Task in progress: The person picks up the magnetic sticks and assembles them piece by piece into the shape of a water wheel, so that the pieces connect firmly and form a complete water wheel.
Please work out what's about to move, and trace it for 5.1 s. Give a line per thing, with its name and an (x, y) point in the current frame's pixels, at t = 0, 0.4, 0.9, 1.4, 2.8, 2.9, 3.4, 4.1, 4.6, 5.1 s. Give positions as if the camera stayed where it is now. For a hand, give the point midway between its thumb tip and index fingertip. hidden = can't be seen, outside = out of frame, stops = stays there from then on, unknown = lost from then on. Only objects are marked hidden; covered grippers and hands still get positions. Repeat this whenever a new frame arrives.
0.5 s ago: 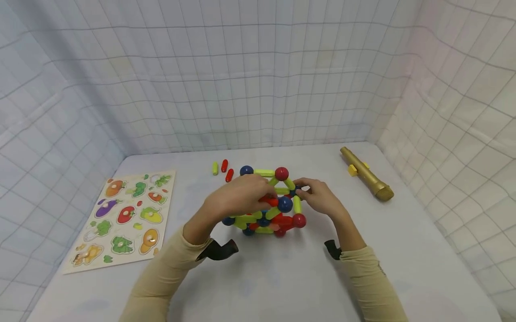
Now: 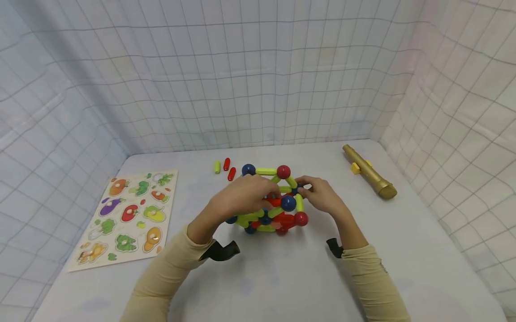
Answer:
red magnetic stick: (231, 174) (231, 174) (231, 174) (232, 172) hidden hidden hidden (290, 210) stops
left hand: (268, 205) (262, 200) (213, 162) (227, 173) (292, 217) (292, 217) (284, 218) (269, 188) (208, 162) (202, 176)

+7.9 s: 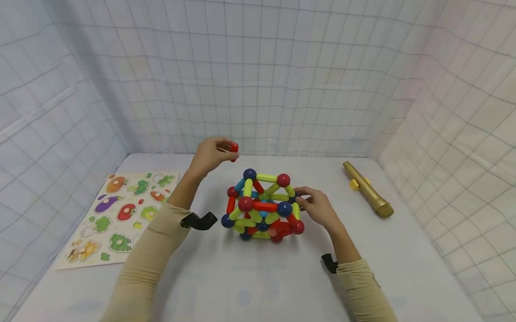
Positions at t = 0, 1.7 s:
red magnetic stick: (234, 152) (284, 193)
left hand: (230, 153) (233, 171)

